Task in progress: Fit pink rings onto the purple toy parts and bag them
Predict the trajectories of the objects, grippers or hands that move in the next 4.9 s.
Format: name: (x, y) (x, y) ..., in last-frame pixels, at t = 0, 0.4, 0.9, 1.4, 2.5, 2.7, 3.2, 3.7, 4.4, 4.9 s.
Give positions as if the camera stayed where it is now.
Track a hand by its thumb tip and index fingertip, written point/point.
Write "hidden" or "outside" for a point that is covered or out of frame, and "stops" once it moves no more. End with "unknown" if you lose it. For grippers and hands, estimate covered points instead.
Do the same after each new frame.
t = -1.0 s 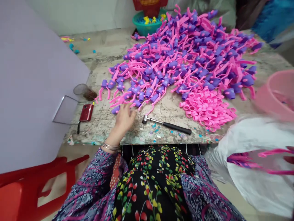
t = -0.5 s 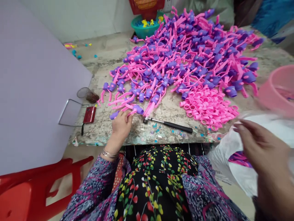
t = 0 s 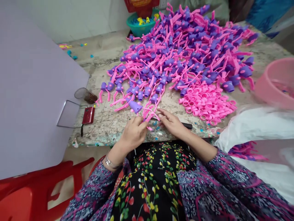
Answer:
purple toy body with pink legs: (135, 107) (144, 91) (146, 83) (138, 100) (170, 120) (173, 128) (176, 130) (174, 123) (172, 128) (171, 128)
purple toy body with pink legs: (147, 115) (149, 109) (157, 97) (151, 108) (156, 113) stops
left hand: (146, 127)/(148, 125) (148, 116)/(154, 110) (148, 116)/(149, 109) (145, 100)/(143, 99) (170, 131)/(171, 112) (173, 137)/(175, 119) (180, 141)/(178, 127) (182, 130)/(175, 124) (179, 134)/(174, 127) (179, 134)/(173, 128)
right hand: (158, 115)/(155, 110) (158, 108)/(158, 107) (163, 97)/(165, 94) (158, 111)/(157, 107) (173, 126)/(171, 117) (177, 134)/(173, 125) (181, 139)/(178, 127) (203, 120)/(203, 120) (191, 126)/(185, 120) (190, 126)/(184, 120)

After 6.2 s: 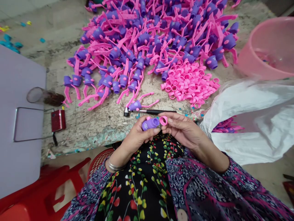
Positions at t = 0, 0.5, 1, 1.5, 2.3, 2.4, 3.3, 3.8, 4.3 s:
pink plastic ring: (164, 120) (162, 122) (160, 124) (159, 126) (158, 129) (158, 129) (159, 127) stops
left hand: (159, 129)/(153, 122) (162, 130)/(153, 124) (161, 130)/(151, 125) (159, 131)/(150, 125) (153, 126)/(155, 126) stops
right hand: (167, 121)/(161, 116) (165, 121)/(161, 118) (161, 124)/(159, 120) (159, 127)/(157, 122) (156, 135)/(151, 123) (156, 135)/(151, 123) (155, 132)/(151, 124) stops

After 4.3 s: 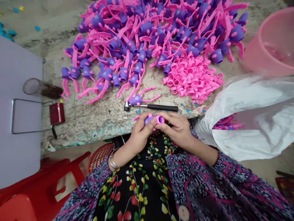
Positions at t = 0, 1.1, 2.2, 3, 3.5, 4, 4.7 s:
purple toy body with pink legs: (151, 121) (161, 132) (154, 123) (149, 122) (144, 132) (126, 127) (122, 147)
pink plastic ring: (160, 120) (169, 134) (162, 124) (159, 124) (154, 132) (130, 121) hidden
small hammer with black handle: (151, 107) (151, 107) (151, 107) (151, 107) (151, 107) (149, 107) (144, 110)
left hand: (155, 119)/(154, 119) (161, 125)/(155, 122) (153, 116)/(152, 113) (143, 125)/(142, 124) (137, 121)/(151, 129) (115, 115)/(137, 128) (120, 131)/(131, 147)
right hand: (156, 126)/(152, 116) (166, 102)/(150, 113) (164, 99)/(151, 108) (149, 129)/(150, 120) (145, 140)/(140, 130) (157, 117)/(156, 113) (102, 132)/(106, 138)

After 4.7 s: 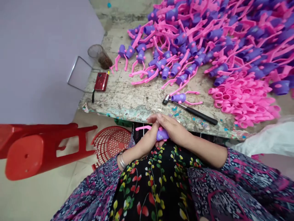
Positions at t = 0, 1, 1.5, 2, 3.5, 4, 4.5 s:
purple toy body with pink legs: (161, 134) (166, 135) (161, 114) (153, 97) hidden hidden hidden
purple toy body with pink legs: (179, 98) (179, 98) (179, 98) (179, 98) (179, 98) (184, 96) (202, 99)
pink plastic ring: hidden (172, 136) (166, 110) (158, 93) hidden hidden hidden
small hammer with black handle: (189, 109) (189, 109) (184, 109) (201, 94) (170, 97) stops
left hand: (160, 119)/(164, 139) (165, 123)/(169, 128) (158, 104)/(165, 117) (149, 92)/(156, 101) (179, 99)/(178, 95) (182, 101)/(182, 93) (197, 108)/(198, 92)
right hand: (157, 113)/(147, 120) (166, 114)/(155, 120) (194, 118)/(198, 115) (198, 116)/(193, 106) unknown

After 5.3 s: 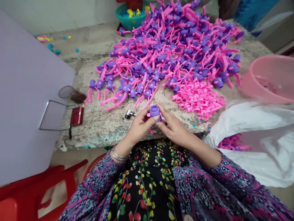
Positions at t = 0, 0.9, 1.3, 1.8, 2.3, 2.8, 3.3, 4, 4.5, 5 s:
purple toy body with pink legs: (155, 112) (163, 117) (157, 118) (157, 119) (158, 119) (160, 123) (165, 129) (171, 131) (166, 124) (164, 122)
pink plastic ring: hidden hidden hidden hidden (175, 111) (172, 120) (178, 129) (186, 134) (177, 123) (175, 122)
left hand: (159, 117)/(158, 109) (158, 115)/(156, 106) (160, 119)/(160, 112) (163, 120)/(162, 114) (162, 116)/(161, 115) (164, 123)/(163, 121) (172, 132)/(169, 128) (182, 135)/(176, 130) (175, 125)/(170, 123) (176, 122)/(170, 122)
right hand: (157, 122)/(155, 102) (161, 122)/(160, 106) (160, 123)/(155, 111) (181, 112)/(179, 110) (175, 112)/(175, 113) (175, 121)/(170, 116) (184, 128)/(177, 124) (187, 136)/(183, 131) (178, 124)/(174, 121) (180, 120)/(172, 119)

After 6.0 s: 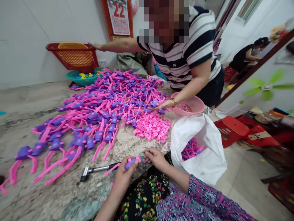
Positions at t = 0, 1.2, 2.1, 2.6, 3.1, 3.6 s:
purple toy body with pink legs: (131, 164) (142, 184) (135, 194) (135, 188) (134, 184) (133, 182)
pink plastic ring: (139, 160) (150, 180) (144, 188) (143, 182) (142, 180) (141, 178)
left hand: (138, 159)/(135, 160) (148, 182)/(145, 179) (144, 189)/(139, 185) (143, 184)/(138, 182) (141, 181)/(138, 179) (140, 179)/(138, 176)
right hand: (143, 152)/(143, 154) (145, 154)/(143, 154) (144, 86)/(150, 70) (144, 83)/(150, 67) (139, 87)/(142, 73) unknown

